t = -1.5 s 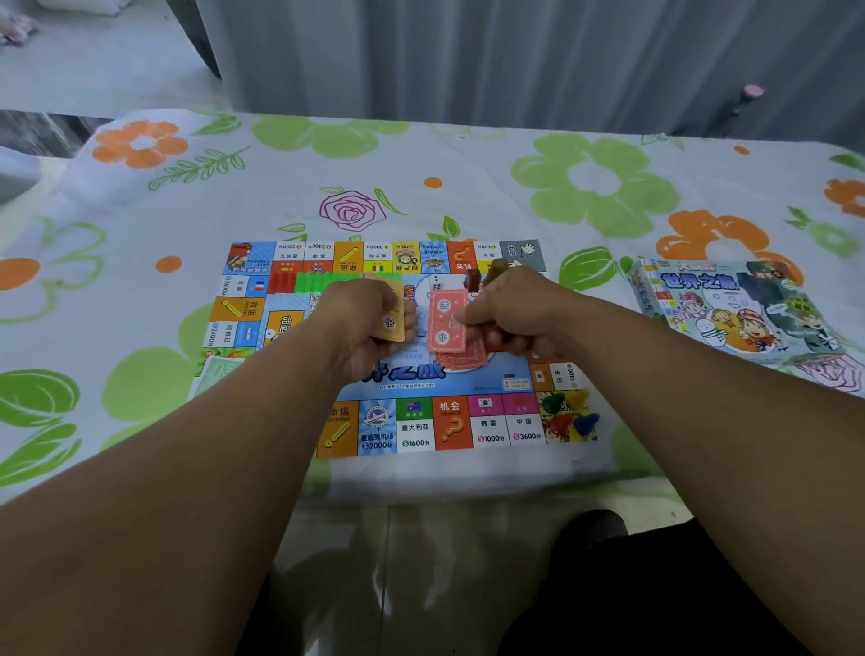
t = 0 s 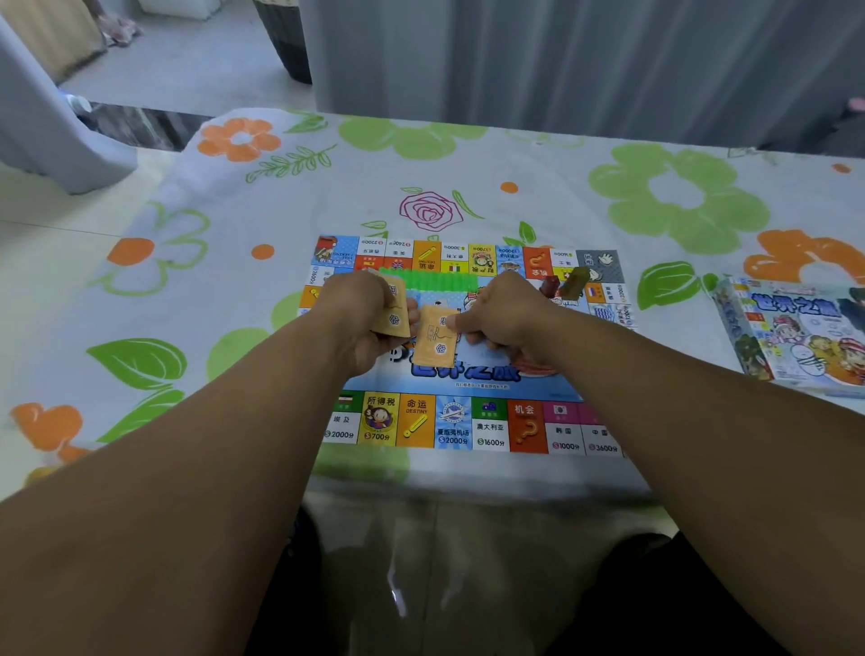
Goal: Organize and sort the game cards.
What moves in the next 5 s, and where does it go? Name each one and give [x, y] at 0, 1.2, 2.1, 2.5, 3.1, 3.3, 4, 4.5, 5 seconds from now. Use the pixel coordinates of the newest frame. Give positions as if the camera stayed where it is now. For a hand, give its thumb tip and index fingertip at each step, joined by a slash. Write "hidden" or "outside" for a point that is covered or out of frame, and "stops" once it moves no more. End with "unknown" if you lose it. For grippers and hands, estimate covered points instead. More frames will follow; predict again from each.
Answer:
mixed deck of game cards: [392, 307] [393, 302] [382, 305] [400, 300] [423, 308] [426, 305] [427, 295] [388, 300] [400, 302]
orange destiny card: [392, 307] [434, 335] hidden hidden hidden hidden hidden hidden hidden
orange destiny card: hidden [397, 302] [434, 327] [437, 343] [437, 343] [437, 343] [437, 343] hidden hidden
light blue game card: hidden hidden [382, 305] [407, 302] [481, 321] [484, 332] [485, 347] stops
orange destiny card: hidden hidden hidden hidden [424, 308] [427, 305] [457, 300] [432, 321] [436, 341]
red chance card: hidden hidden hidden hidden hidden hidden [427, 283] [388, 300] [404, 302]
left hand: [380, 307]/[391, 294] [390, 312]/[383, 290] [378, 304]/[389, 293] [411, 309]/[400, 295] [431, 299]/[431, 292] [422, 304]/[425, 286] [452, 302]/[451, 295] [392, 295]/[401, 289] [399, 300]/[401, 288]
right hand: [447, 323]/[472, 334] [443, 311]/[460, 325] [438, 323]/[455, 328] [443, 302]/[459, 316] [492, 311]/[506, 324] [494, 318]/[510, 331] [468, 298]/[479, 309] [442, 316]/[455, 330] [437, 294]/[448, 310]

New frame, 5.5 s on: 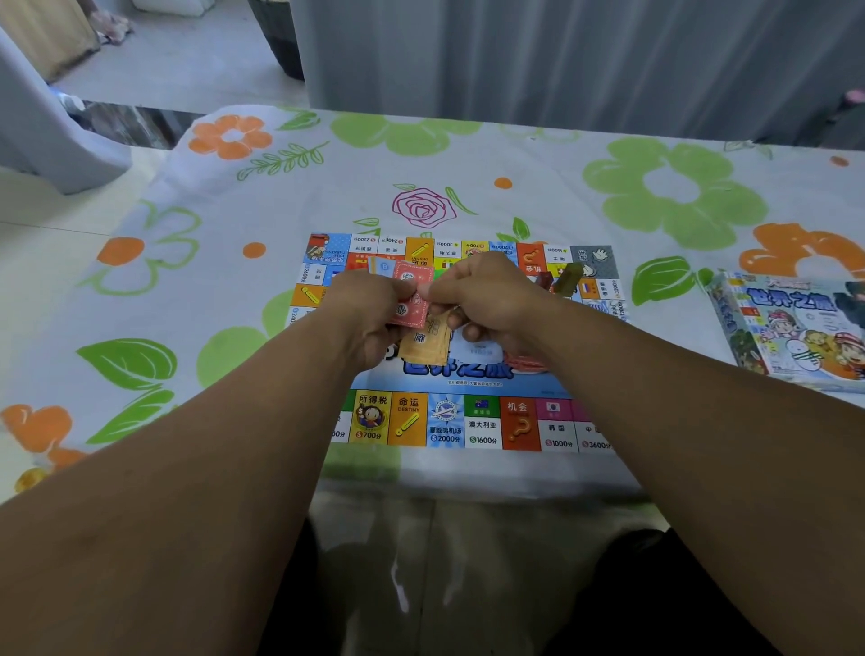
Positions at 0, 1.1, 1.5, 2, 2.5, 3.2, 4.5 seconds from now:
mixed deck of game cards: [388, 285] [467, 303] [459, 295] [416, 300] [421, 299] [367, 293] [366, 302]
red chance card: [411, 295] [534, 336] [530, 351] stops
light blue game card: [383, 271] [469, 303] [485, 305] [480, 325] [478, 333] [473, 349] hidden
orange destiny card: hidden hidden [454, 277] [416, 300] [424, 299] [426, 313] hidden
orange destiny card: hidden hidden hidden hidden hidden [367, 293] [421, 317]
left hand: [412, 287]/[408, 279] [464, 304]/[476, 297] [483, 308]/[484, 303] [415, 296]/[419, 282] [419, 307]/[425, 288] [373, 289]/[388, 291] [359, 299]/[371, 292]
right hand: [422, 293]/[433, 302] [545, 333]/[560, 332] [506, 297]/[518, 314] [485, 319]/[504, 341] [485, 309]/[512, 324] [433, 310]/[450, 327] [431, 309]/[446, 322]

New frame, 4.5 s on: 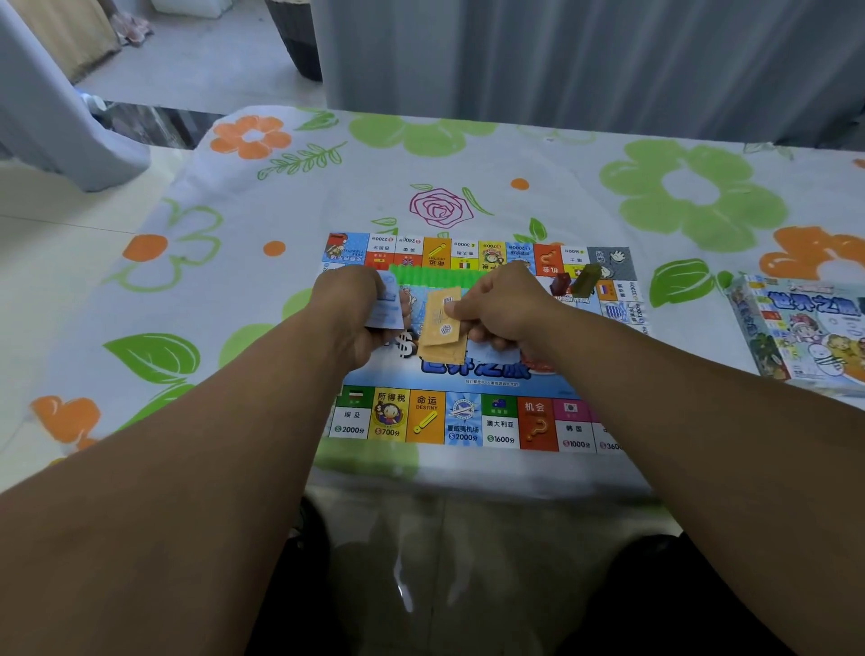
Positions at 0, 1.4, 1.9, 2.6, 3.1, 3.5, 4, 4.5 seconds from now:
mixed deck of game cards: [385, 300] [421, 301] [434, 299] [440, 295] [442, 299] [440, 293] [428, 295] [437, 299]
orange destiny card: [441, 317] [456, 338] stops
light blue game card: [385, 300] [493, 326] [495, 333] [494, 346] hidden hidden hidden hidden
light blue game card: hidden [421, 301] [436, 299] [475, 298] [497, 330] [495, 343] hidden hidden
light blue game card: hidden hidden hidden [439, 288] [443, 299] [467, 303] [493, 313] [494, 334]
light blue game card: hidden hidden hidden hidden hidden [436, 279] [428, 295] [439, 299]
left hand: [379, 297]/[391, 291] [431, 297]/[430, 291] [432, 306]/[437, 289] [466, 303]/[463, 295] [433, 302]/[438, 284] [459, 311]/[455, 300] [438, 299]/[448, 297] [435, 304]/[433, 287]
right hand: [449, 309]/[464, 321] [500, 312]/[518, 332] [496, 306]/[516, 324] [486, 298]/[493, 308] [504, 326]/[526, 339] [484, 293]/[499, 314] [497, 311]/[516, 323] [499, 328]/[528, 334]

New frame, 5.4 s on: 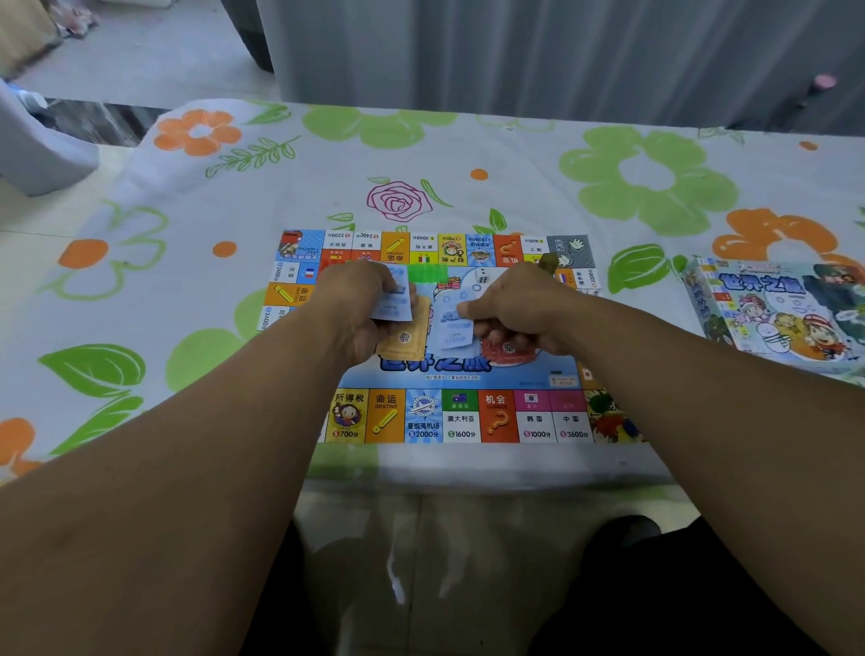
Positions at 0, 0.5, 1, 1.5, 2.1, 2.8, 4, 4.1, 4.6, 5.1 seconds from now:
mixed deck of game cards: [392, 293] [396, 292] [394, 288] [398, 293] [413, 286] [443, 297] [445, 298] [444, 297] [422, 288] [391, 295]
light blue game card: [392, 293] [399, 292] [425, 288] [454, 322] [454, 339] [454, 339] [454, 339] [454, 339] [454, 339] hidden
red chance card: hidden hidden [393, 284] [400, 293] [438, 290] [507, 332] hidden hidden hidden hidden
red chance card: hidden hidden hidden hidden [411, 276] [445, 297] [509, 330] [509, 331] [506, 346] [506, 346]
light blue game card: hidden hidden hidden hidden hidden hidden [446, 298] [448, 299] [451, 293] [455, 325]
orange destiny card: hidden hidden hidden hidden hidden hidden hidden hidden [418, 274] [393, 295]
left hand: [392, 295]/[394, 280] [400, 300]/[395, 282] [419, 286]/[415, 280] [402, 295]/[394, 281] [450, 288]/[435, 286] [443, 304]/[454, 296] [443, 306]/[449, 296] [446, 306]/[450, 298] [445, 295]/[442, 292] [393, 299]/[391, 288]
right hand: [459, 310]/[478, 330] [455, 308]/[481, 324] [438, 280]/[446, 294] [462, 316]/[481, 330] [454, 283]/[461, 292] [516, 312]/[538, 332] [520, 319]/[545, 330] [517, 315]/[545, 326] [461, 289]/[478, 298] [461, 316]/[486, 324]

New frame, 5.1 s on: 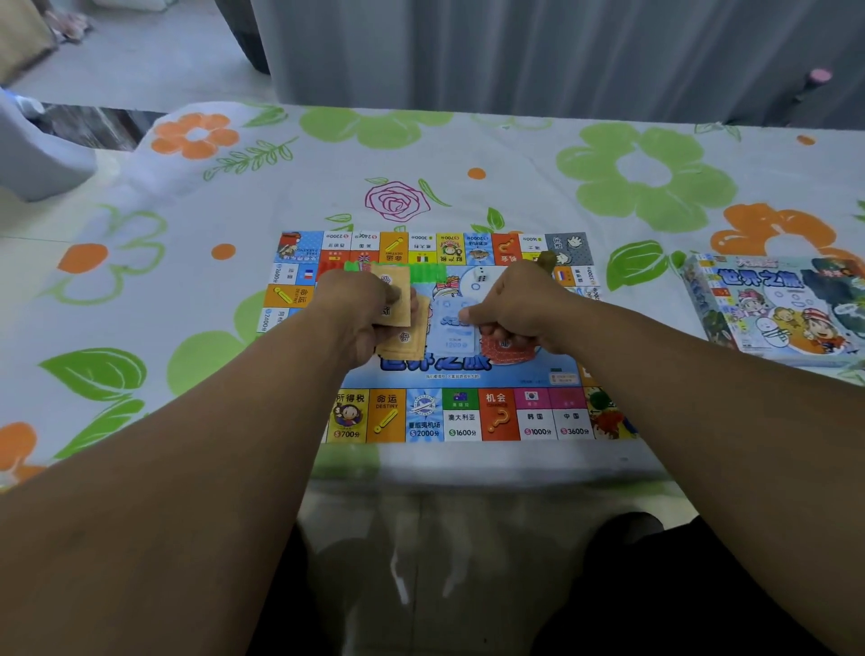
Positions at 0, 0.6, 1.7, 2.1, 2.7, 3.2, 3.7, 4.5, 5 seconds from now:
mixed deck of game cards: [391, 295] [368, 288] [363, 286] [387, 293] [445, 299] [430, 287] hidden hidden hidden
orange destiny card: [392, 295] [395, 294] [403, 338] [403, 338] [403, 338] [403, 338] [403, 338] hidden hidden
red chance card: hidden [364, 273] [389, 291] [428, 288] [506, 324] [508, 339] [508, 339] [508, 339] hidden
light blue game card: hidden hidden [360, 274] [386, 293] [447, 299] [458, 296] [455, 317] [457, 336] [457, 336]
red chance card: hidden hidden hidden hidden hidden [429, 275] [394, 297] [454, 297] [507, 329]
left hand: [392, 299]/[390, 288] [401, 294]/[391, 290] [397, 293]/[380, 286] [401, 288]/[395, 283] [440, 307]/[455, 298] [458, 303]/[451, 295] [396, 283]/[394, 285] [457, 284]/[454, 291] [449, 300]/[448, 297]
right hand: [460, 315]/[485, 323] [409, 285]/[417, 299] [402, 284]/[415, 298] [439, 286]/[450, 293] [510, 317]/[533, 335] [473, 280]/[485, 304] [461, 312]/[480, 327] [465, 286]/[470, 290] [517, 318]/[533, 328]

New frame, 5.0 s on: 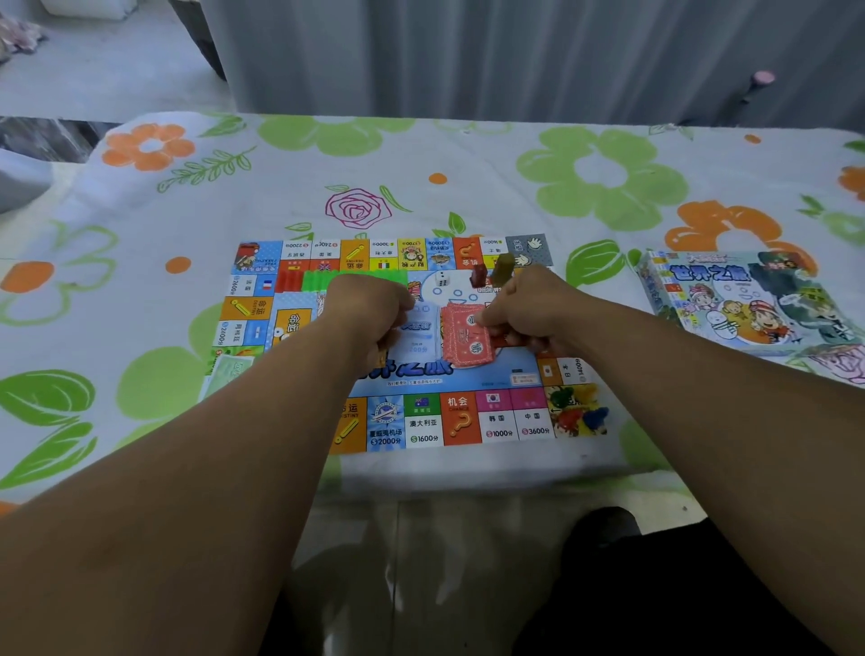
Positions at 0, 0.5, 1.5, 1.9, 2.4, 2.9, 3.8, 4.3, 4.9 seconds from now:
stack of orange cards: hidden [368, 336] [369, 341] [363, 336] [351, 334] [379, 337] [358, 313] [349, 302] [328, 304]
left hand: [407, 306]/[408, 303] [352, 336]/[344, 321] [358, 363]/[336, 335] [356, 359]/[339, 336] [364, 342]/[391, 329] [409, 344]/[424, 330] [379, 325]/[414, 321] [340, 298]/[373, 301] [310, 292]/[322, 289]
right hand: [478, 322]/[493, 330] [411, 308]/[410, 300] [385, 322]/[375, 313] [375, 313]/[350, 304] [366, 309]/[346, 290] [356, 268]/[367, 303] [387, 282]/[370, 269] [370, 275]/[368, 265] [351, 289]/[347, 269]

